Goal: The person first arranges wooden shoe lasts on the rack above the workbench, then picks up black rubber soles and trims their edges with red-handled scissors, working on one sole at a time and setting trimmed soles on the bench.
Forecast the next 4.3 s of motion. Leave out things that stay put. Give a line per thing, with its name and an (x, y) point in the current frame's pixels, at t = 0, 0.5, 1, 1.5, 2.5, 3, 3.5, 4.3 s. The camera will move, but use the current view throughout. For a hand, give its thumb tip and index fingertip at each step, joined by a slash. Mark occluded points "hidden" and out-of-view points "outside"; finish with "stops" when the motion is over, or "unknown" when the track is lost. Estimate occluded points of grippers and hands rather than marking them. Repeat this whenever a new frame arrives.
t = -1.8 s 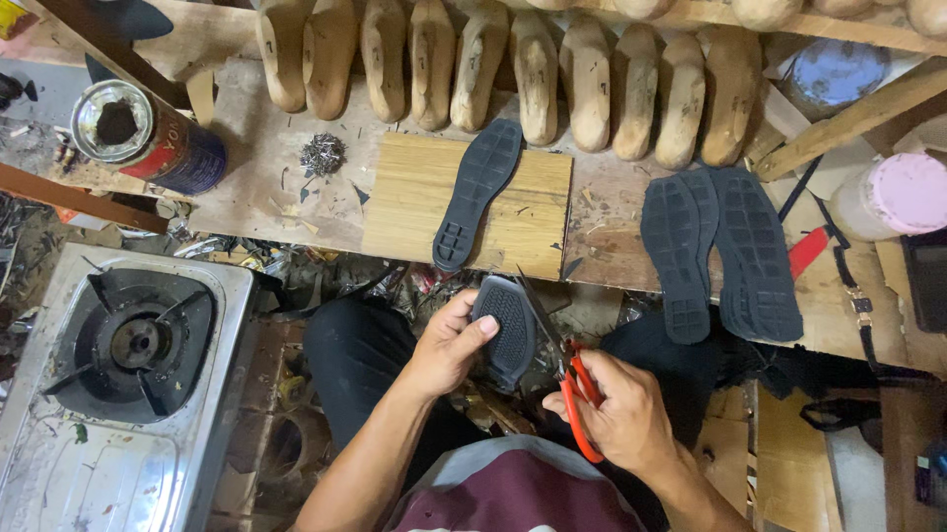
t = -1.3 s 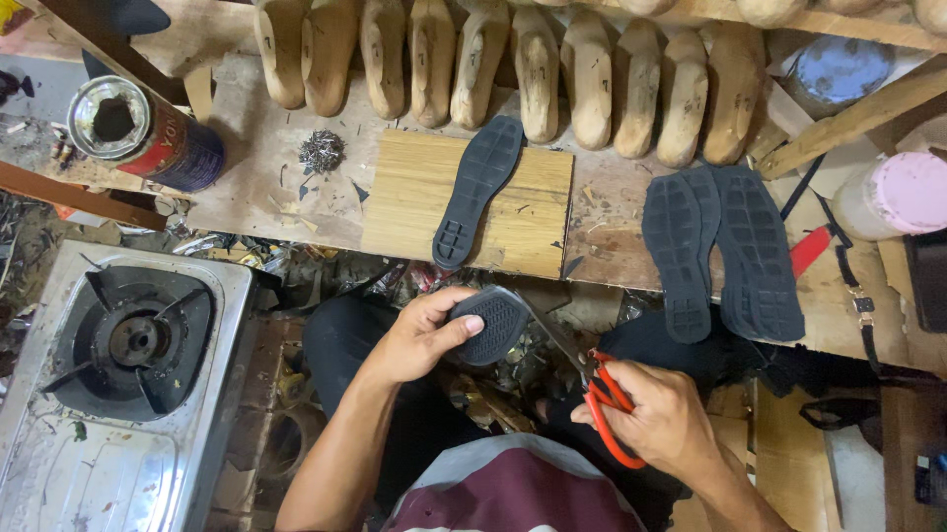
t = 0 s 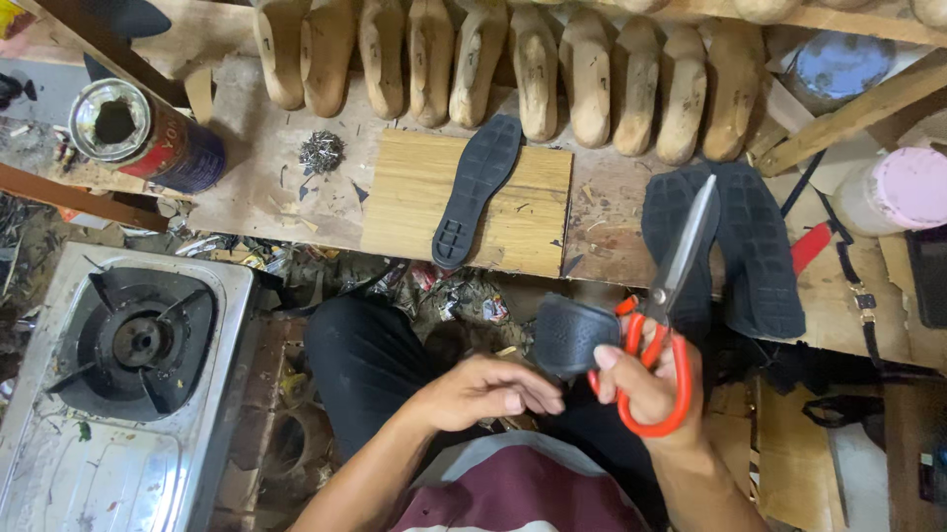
red-handled scissors: (658, 306) (585, 366) (582, 377) (579, 379) (570, 369) stops
black rubber sole: (574, 337) (431, 276) (445, 282) (441, 282) (459, 287) (448, 282) stops
left hand: (521, 393)/(550, 377) (453, 307)/(449, 269) (458, 310)/(451, 273) (457, 313)/(452, 276) (474, 320)/(463, 271) (465, 310)/(450, 260) stops
right hand: (602, 354)/(603, 341) (568, 404)/(585, 371) (564, 421)/(587, 368) (564, 421)/(587, 381) (554, 407)/(579, 370) stops

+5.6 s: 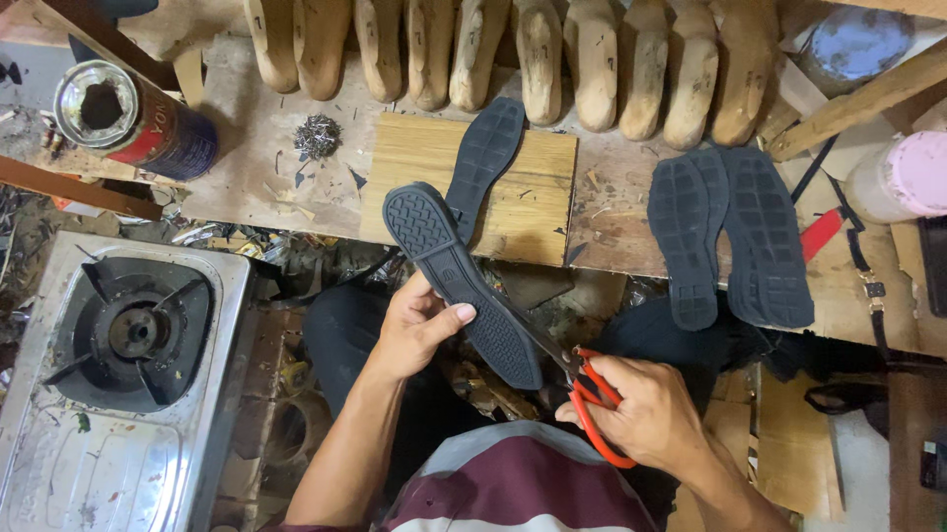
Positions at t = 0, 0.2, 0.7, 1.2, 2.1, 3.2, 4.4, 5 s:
red-handled scissors: (574, 372) (578, 372) (571, 374) (567, 382) (583, 344) (559, 328) (583, 356) (620, 351)
black rubber sole: (462, 288) (466, 286) (481, 308) (475, 303) (507, 303) (517, 310) (505, 322) (483, 306)
left hand: (468, 312)/(471, 277) (460, 307)/(473, 281) (478, 306)/(484, 287) (475, 302)/(480, 275) (506, 298)/(511, 265) (493, 295)/(502, 270) (487, 325)/(506, 298) (471, 303)/(481, 278)
right hand: (559, 413)/(588, 374) (566, 413)/(589, 372) (559, 409)/(579, 392) (556, 421)/(567, 397) (572, 373)/(560, 361) (532, 365)/(568, 327) (567, 409)/(594, 348) (611, 386)/(629, 365)

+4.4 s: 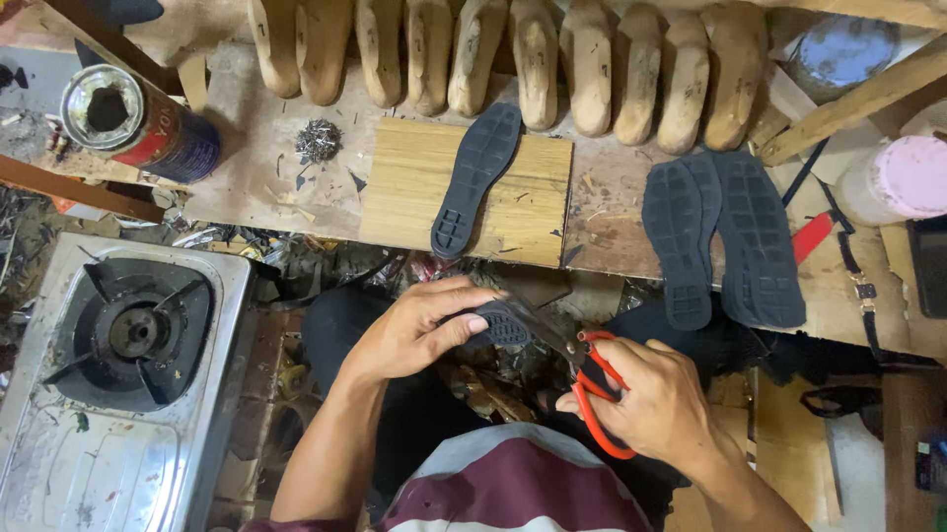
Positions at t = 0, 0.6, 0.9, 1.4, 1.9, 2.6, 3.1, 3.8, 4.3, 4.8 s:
red-handled scissors: (576, 356) (612, 352) (601, 358) (612, 348) (682, 287) (690, 292) (577, 349) (559, 350) (576, 375) (574, 374)
black rubber sole: (499, 322) (469, 308) (466, 185) (473, 178) (484, 168) (478, 160) stops
black rubber sole: (678, 244) (678, 244) (678, 244) (678, 244) (678, 244) (618, 300) (460, 278) (456, 280) (431, 254) (462, 270)
left hand: (482, 325)/(500, 298) (465, 303)/(475, 279) (426, 229)/(419, 209) (422, 276)/(437, 219) (464, 253)/(462, 223) (567, 363)/(575, 315) (465, 284)/(468, 265) (468, 291)/(472, 272) (464, 300)/(464, 277) (488, 319)/(493, 299)
right hand: (560, 408)/(586, 349) (603, 386)/(620, 366) (592, 387)/(608, 374) (609, 370)/(631, 346) (668, 315)/(715, 304) (649, 337)/(655, 318) (562, 377)/(580, 358) (532, 384)/(562, 346) (562, 413)/(590, 375) (556, 413)/(587, 374)

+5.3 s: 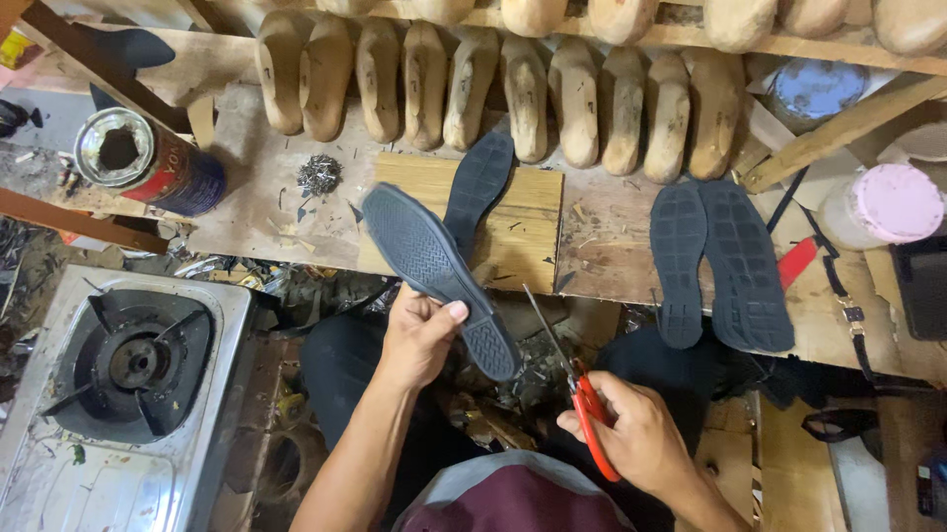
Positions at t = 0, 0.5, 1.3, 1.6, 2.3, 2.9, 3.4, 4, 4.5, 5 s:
red-handled scissors: (574, 380) (555, 395) (551, 389) (551, 386) (552, 366) (550, 374) (552, 382) (559, 381) (569, 376) (574, 373)
black rubber sole: (440, 276) (468, 301) (467, 311) (469, 314) (490, 330) (485, 322) (487, 337) (482, 339) (483, 340) (482, 352)
left hand: (463, 309)/(461, 280) (492, 330)/(486, 297) (494, 326)/(489, 289) (495, 332)/(493, 295) (512, 358)/(514, 326) (479, 322)/(484, 290) (479, 334)/(487, 302) (473, 331)/(487, 305) (474, 333)/(484, 330) (473, 344)/(487, 337)
right hand: (561, 422)/(577, 399) (540, 435)/(557, 400) (531, 421)/(548, 391) (539, 415)/(548, 398) (535, 398)/(552, 379) (531, 410)/(555, 379) (532, 413)/(560, 384) (544, 411)/(566, 383) (552, 421)/(578, 371) (563, 428)/(585, 369)

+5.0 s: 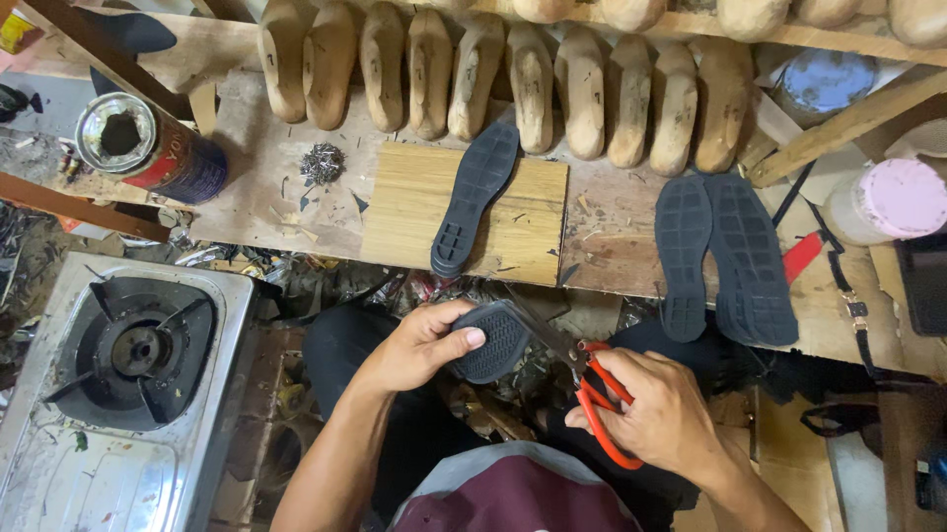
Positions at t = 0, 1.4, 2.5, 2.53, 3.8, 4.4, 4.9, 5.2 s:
red-handled scissors: (579, 365) (617, 295) (568, 360) (567, 361) (572, 378) stops
black rubber sole: (490, 341) (553, 342) (435, 269) (435, 270) (452, 278) (459, 293) (455, 295) (453, 298)
left hand: (478, 335)/(491, 329) (519, 364)/(529, 332) (450, 301)/(447, 270) (450, 301)/(447, 271) (452, 303)/(452, 264) (463, 313)/(459, 273) (462, 314)/(458, 281) (458, 316)/(455, 286)
right hand: (568, 419)/(590, 361) (585, 345)/(591, 327) (550, 409)/(575, 354) (549, 409)/(576, 355) (558, 417)/(586, 386) (551, 417)/(572, 377) (547, 420)/(570, 374) (553, 422)/(581, 381)

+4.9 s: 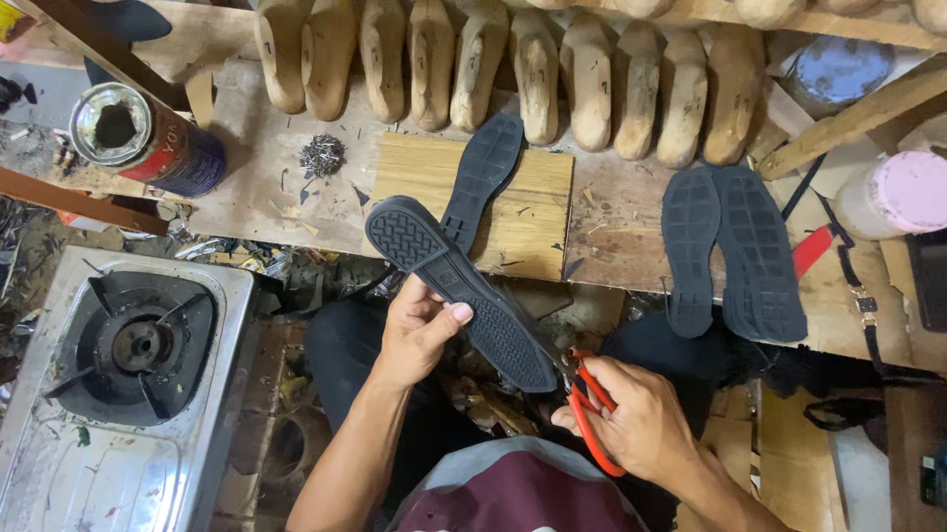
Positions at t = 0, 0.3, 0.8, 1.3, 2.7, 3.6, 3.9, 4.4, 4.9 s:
red-handled scissors: (571, 377) (573, 381) (573, 378) (571, 376) (571, 381) (566, 366) (582, 355) (563, 348) (551, 341)
black rubber sole: (460, 293) (457, 296) (474, 302) (471, 304) (485, 313) (507, 318) (518, 315) (507, 309) (511, 323)
left hand: (467, 312)/(463, 278) (463, 314)/(460, 283) (473, 323)/(475, 294) (474, 319)/(476, 294) (485, 319)/(488, 289) (508, 320)/(518, 282) (509, 311)/(514, 274) (475, 290)/(487, 273) (486, 309)/(497, 290)
right hand: (554, 419)/(577, 373) (560, 422)/(587, 380) (561, 421)/(586, 376) (555, 423)/(576, 361) (559, 409)/(578, 388) (558, 373)/(556, 375) (563, 397)/(560, 376) (539, 385)/(566, 339) (522, 374)/(557, 340)

